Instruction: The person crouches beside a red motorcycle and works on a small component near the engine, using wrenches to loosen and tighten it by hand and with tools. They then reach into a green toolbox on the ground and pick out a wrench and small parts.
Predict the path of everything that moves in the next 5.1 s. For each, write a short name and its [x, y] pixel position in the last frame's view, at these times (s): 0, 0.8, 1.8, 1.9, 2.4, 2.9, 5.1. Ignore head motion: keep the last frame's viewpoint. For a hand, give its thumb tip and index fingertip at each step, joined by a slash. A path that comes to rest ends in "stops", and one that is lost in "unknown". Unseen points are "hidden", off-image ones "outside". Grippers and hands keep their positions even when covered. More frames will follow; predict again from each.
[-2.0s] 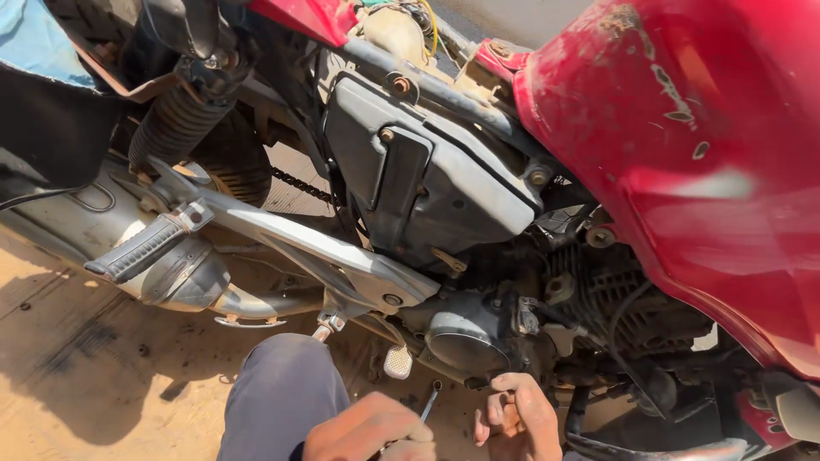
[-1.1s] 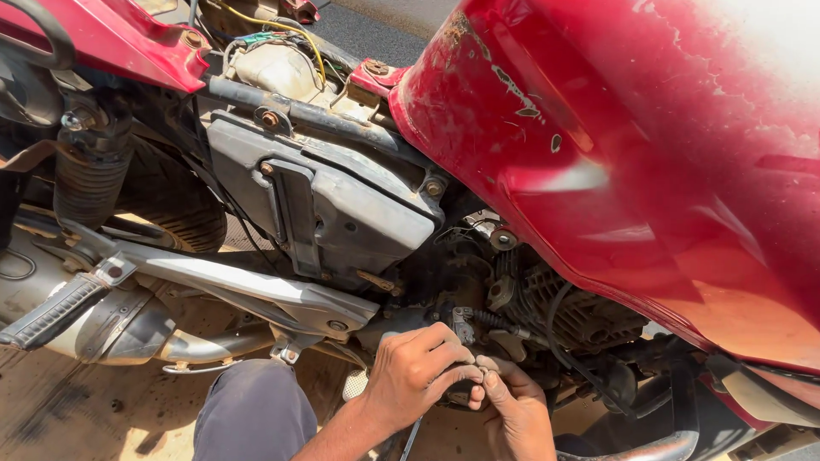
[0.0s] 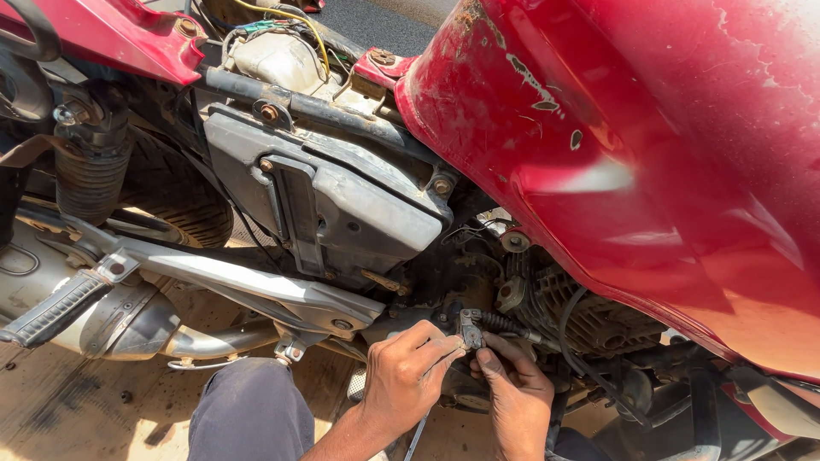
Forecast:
left hand: [452, 353]/[456, 340] [459, 354]/[459, 345] [450, 352]/[451, 338] [456, 354]/[452, 343] [447, 356]/[453, 346] [451, 345]/[446, 342] [22, 433]/[15, 429]
right hand: [485, 352]/[488, 336] [487, 345]/[483, 341] [484, 348]/[480, 344] [483, 348]/[480, 343] [504, 342]/[497, 341] [491, 353]/[484, 351] [488, 347]/[492, 328]

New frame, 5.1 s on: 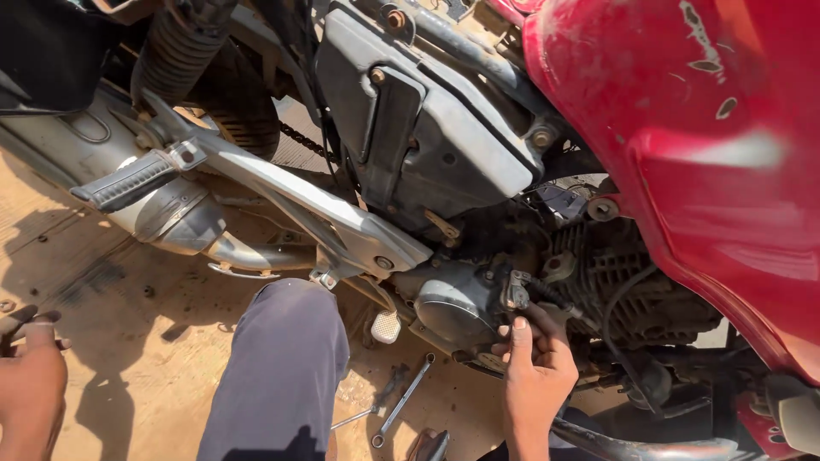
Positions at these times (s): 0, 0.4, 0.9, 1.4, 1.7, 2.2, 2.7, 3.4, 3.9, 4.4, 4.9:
small silver open-end wrench: [355, 417] [355, 417] [355, 417] [355, 417] [355, 417] [355, 417] [355, 417] hidden hidden hidden [391, 373]
left hand: [50, 309]/[44, 304] [445, 336]/[449, 308] [508, 349]/[512, 298] [505, 314]/[513, 293] [495, 281]/[530, 273] [498, 284]/[521, 275] [496, 285]/[518, 274] [495, 285]/[515, 273] [500, 288]/[513, 275] [508, 294]/[520, 278] [489, 293]/[515, 279]
right hand: [521, 321]/[526, 305] [523, 327]/[524, 309] [521, 332]/[532, 309] [522, 330]/[523, 314] [512, 344]/[513, 329] [443, 413]/[449, 374] [426, 422]/[432, 381] [367, 401]/[372, 392] [343, 390]/[348, 389] unknown

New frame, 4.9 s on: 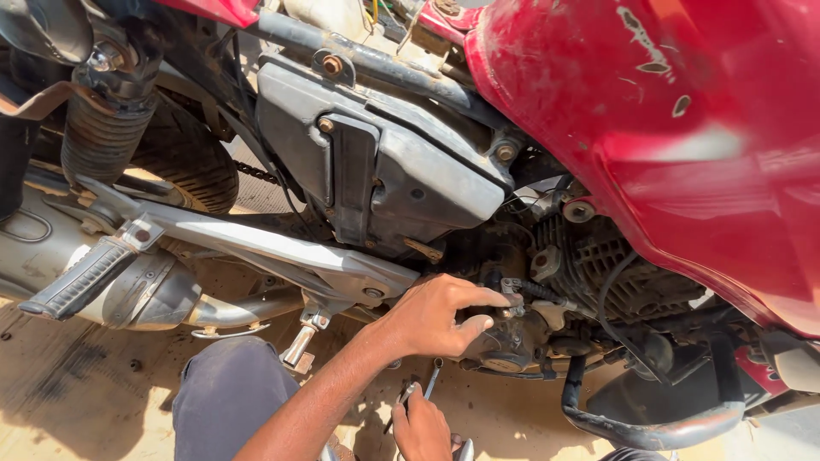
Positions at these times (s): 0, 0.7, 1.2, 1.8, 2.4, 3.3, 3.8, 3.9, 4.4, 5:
small silver open-end wrench: [402, 403] [493, 357] [489, 341] [484, 344] [481, 359] [495, 355] [490, 347] [488, 344] [490, 346] [502, 345]
left hand: [485, 325]/[509, 303] [490, 330]/[507, 312] [497, 330]/[510, 316] [502, 329]/[505, 319] stops
right hand: [403, 404]/[415, 393] [494, 358]/[482, 359] [490, 342]/[485, 366] [482, 343]/[479, 369] [473, 366]/[475, 375] [506, 366]/[493, 359] [499, 359]/[486, 364] [499, 358]/[485, 363] [501, 357]/[491, 359] [508, 354]/[511, 355]

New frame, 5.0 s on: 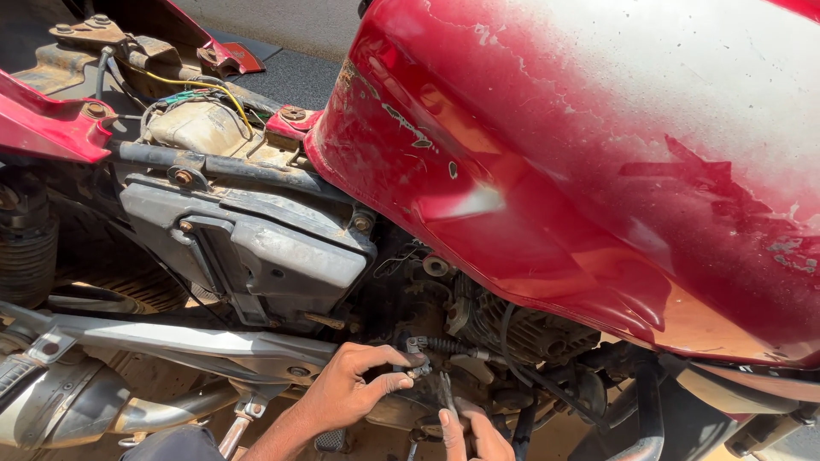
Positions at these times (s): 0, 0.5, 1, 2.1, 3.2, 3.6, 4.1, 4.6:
left hand: [408, 384]/[412, 369] [410, 382]/[416, 368] [409, 383]/[414, 369] [430, 388]/[397, 376] [403, 380]/[379, 393] [404, 377]/[379, 396] [402, 373]/[385, 389] [402, 378]/[371, 392]
right hand: [449, 409]/[456, 409] [444, 412]/[453, 398] [438, 421]/[447, 398] [447, 427]/[457, 408] [450, 429]/[457, 409] [443, 429]/[453, 410] [436, 425]/[446, 406] [436, 422]/[444, 405]

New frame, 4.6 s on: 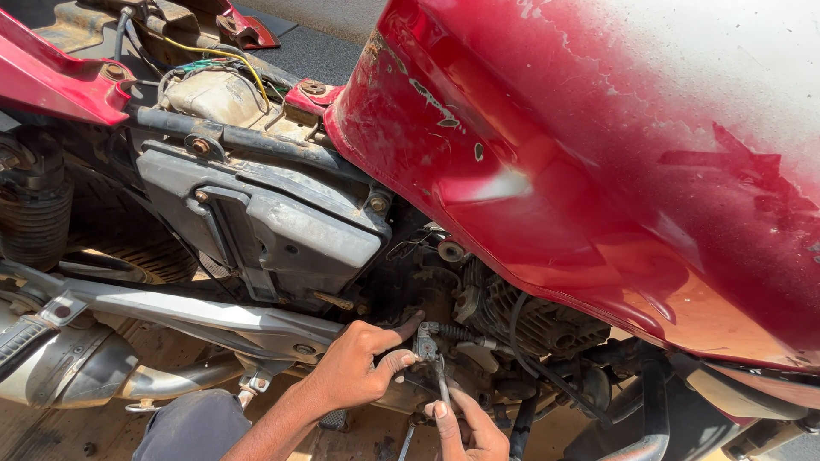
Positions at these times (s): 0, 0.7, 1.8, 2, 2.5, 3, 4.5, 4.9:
right hand: [442, 402]/[449, 385] [437, 404]/[448, 380] [436, 397]/[438, 385] [435, 397]/[434, 384] [431, 396]/[431, 378] [431, 394]/[431, 375] [434, 402]/[424, 393] [436, 400]/[421, 398]

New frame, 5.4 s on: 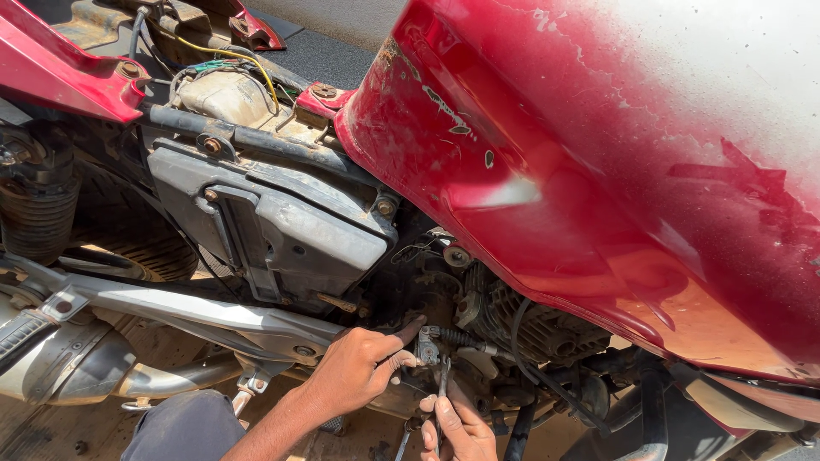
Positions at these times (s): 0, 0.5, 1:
left hand: [406, 357]/[399, 361] [407, 358]/[396, 364] [422, 373]/[382, 375]
right hand: [445, 400]/[443, 380] [442, 403]/[437, 390] [462, 400]/[454, 384]

